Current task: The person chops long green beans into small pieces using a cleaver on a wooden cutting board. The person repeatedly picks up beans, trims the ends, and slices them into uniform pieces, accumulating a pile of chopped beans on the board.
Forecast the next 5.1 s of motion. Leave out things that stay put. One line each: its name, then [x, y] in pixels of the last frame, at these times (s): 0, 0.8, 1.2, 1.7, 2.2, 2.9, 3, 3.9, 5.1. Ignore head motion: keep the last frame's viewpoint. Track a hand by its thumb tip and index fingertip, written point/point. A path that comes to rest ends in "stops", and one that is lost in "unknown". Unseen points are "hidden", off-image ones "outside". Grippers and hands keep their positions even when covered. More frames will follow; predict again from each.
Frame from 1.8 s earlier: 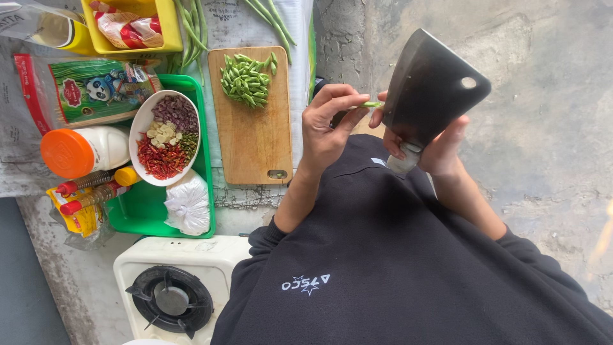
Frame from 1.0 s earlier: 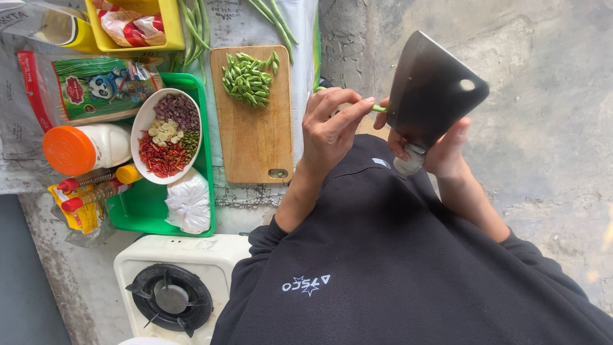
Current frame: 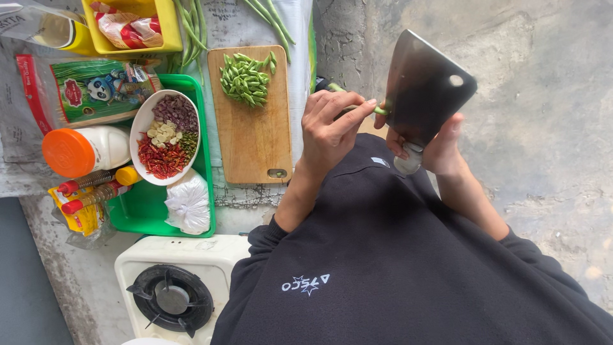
steel cleaver: [424, 96] [412, 102] [404, 101] [409, 100] [403, 100] [441, 72] [443, 63] [266, 95] [257, 115]
long green bean: [356, 103] [355, 97] [359, 100] [354, 100] [355, 101] [343, 116] [327, 116] [250, 149] [240, 156]
left hand: [368, 112]/[374, 102] [362, 109]/[367, 98] [367, 111]/[371, 100] [359, 108]/[366, 98] [363, 110]/[369, 100] [334, 94]/[335, 79] [316, 91]/[315, 75] [261, 129]/[259, 127] [253, 134]/[251, 124]
right hand: [468, 118]/[383, 112] [455, 127]/[377, 106] [439, 129]/[379, 111] [446, 125]/[378, 105] [437, 129]/[380, 107] [478, 92]/[403, 89] [479, 75]/[410, 83] [286, 97]/[287, 91] [279, 93]/[273, 92]

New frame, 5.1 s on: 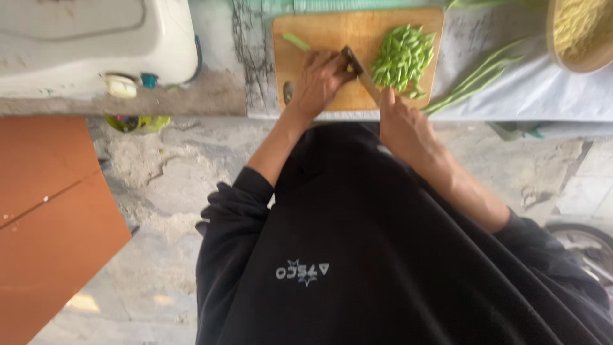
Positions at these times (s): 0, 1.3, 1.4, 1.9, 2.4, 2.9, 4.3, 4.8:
steel cleaver: [367, 81] [352, 54] [359, 51] [369, 81] [341, 36] [371, 84] [346, 57] [351, 57]
left hand: [345, 75]/[357, 73] [342, 79]/[347, 78] [342, 77]/[348, 77] [346, 80]/[355, 73] [344, 79]/[346, 75] [342, 78]/[348, 73] [335, 80]/[343, 71] [334, 81]/[338, 75]
right hand: [389, 114]/[391, 105] [377, 78]/[382, 72] [381, 83]/[387, 76] [394, 112]/[398, 107] [364, 70]/[371, 58] [388, 113]/[396, 109] [366, 93]/[371, 86] [369, 86]/[378, 68]

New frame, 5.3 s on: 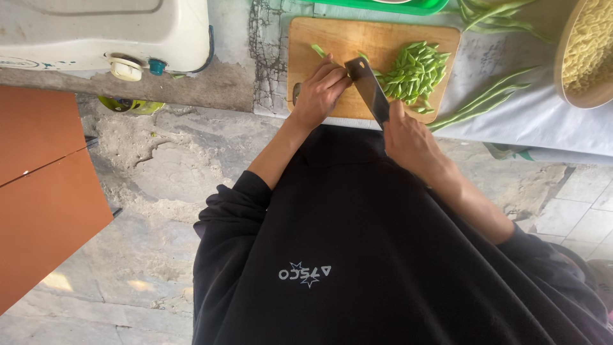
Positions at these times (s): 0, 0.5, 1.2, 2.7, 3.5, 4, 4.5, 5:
steel cleaver: [370, 92] [368, 57] [373, 93] [349, 56] [368, 97] [339, 50] [364, 94] [341, 50]
right hand: [388, 122]/[395, 115] [383, 92]/[391, 78] [393, 127]/[399, 115] [364, 92]/[375, 73] [388, 127]/[395, 119] [359, 79]/[367, 69] [383, 125]/[390, 114] [360, 77]/[367, 64]

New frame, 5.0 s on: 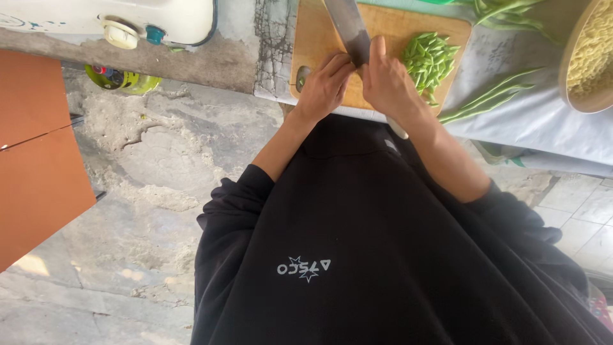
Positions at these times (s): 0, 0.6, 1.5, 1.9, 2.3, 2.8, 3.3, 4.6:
steel cleaver: [351, 33] [353, 45] [352, 55] [344, 38] [362, 73] [345, 36] [351, 57] [486, 88]
left hand: [350, 74]/[353, 67] [345, 78]/[352, 66] [340, 75]/[345, 65] [342, 69]/[344, 63] [341, 70]/[345, 62] [340, 68]/[343, 62] [339, 71]/[342, 64] [367, 70]/[366, 61]
right hand: [368, 63]/[376, 50] [368, 82]/[379, 67] [366, 92]/[376, 77] [359, 64]/[367, 50] [376, 105]/[385, 91] [356, 59]/[366, 41] [365, 95]/[374, 79] [466, 118]/[481, 115]

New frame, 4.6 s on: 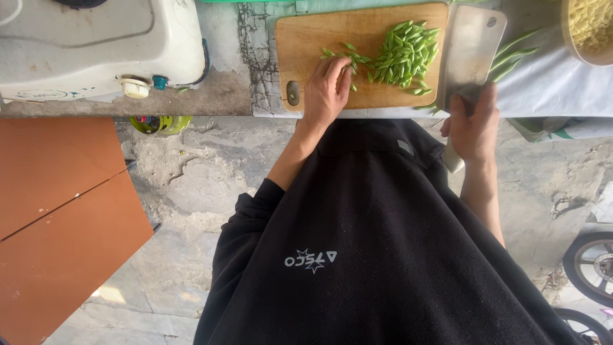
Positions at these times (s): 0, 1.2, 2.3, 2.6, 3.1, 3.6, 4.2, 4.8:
steel cleaver: [469, 65] [459, 59] [519, 78] [557, 119] [540, 157] [540, 177] [512, 224] [425, 250]
long green bean: hidden hidden [492, 80] [492, 80] [496, 60] [569, 53] [521, 169] [484, 266]
pile of chopped green beans: [403, 55] [418, 55] [413, 58] [401, 54] stops
left hand: [348, 73]/[345, 65] [426, 92]/[429, 12] [426, 32]/[439, 10] [475, 72]/[477, 59] [485, 77]/[471, 70] [541, 44]/[536, 39] [500, 168]/[512, 165] [438, 245]/[459, 237]
right hand: [456, 99]/[471, 93] [445, 92]/[458, 85] [495, 105]/[508, 97] [512, 136]/[541, 125] [503, 168]/[522, 160] [536, 194]/[512, 166] [498, 247]/[487, 217] [392, 262]/[453, 266]

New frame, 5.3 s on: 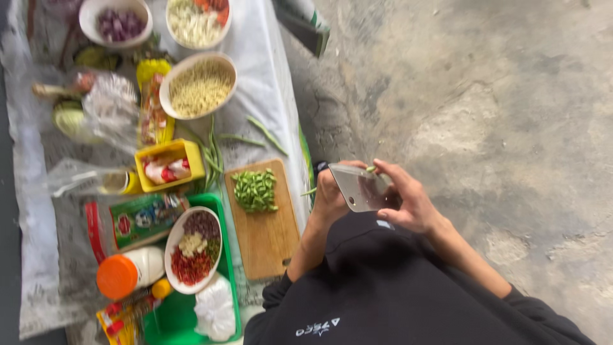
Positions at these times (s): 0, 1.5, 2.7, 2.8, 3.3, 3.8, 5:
steel cleaver: [362, 189] [385, 177] [390, 156] [399, 156] [414, 164] [435, 151] [399, 158]
long green bean: [340, 178] [401, 176] [376, 133] [385, 150] [379, 176] [387, 170] [337, 168]
left hand: [366, 183]/[366, 171] [396, 180]/[392, 178] [373, 180]/[379, 173] [370, 186]/[373, 184] [360, 181]/[363, 166] [354, 188]/[361, 177] [370, 167]/[369, 156]
right hand: [377, 214]/[379, 162] [400, 206]/[397, 171] [409, 186]/[396, 160] [419, 185]/[402, 158] [445, 170]/[391, 182] [461, 158]/[406, 152] [425, 168]/[379, 166]

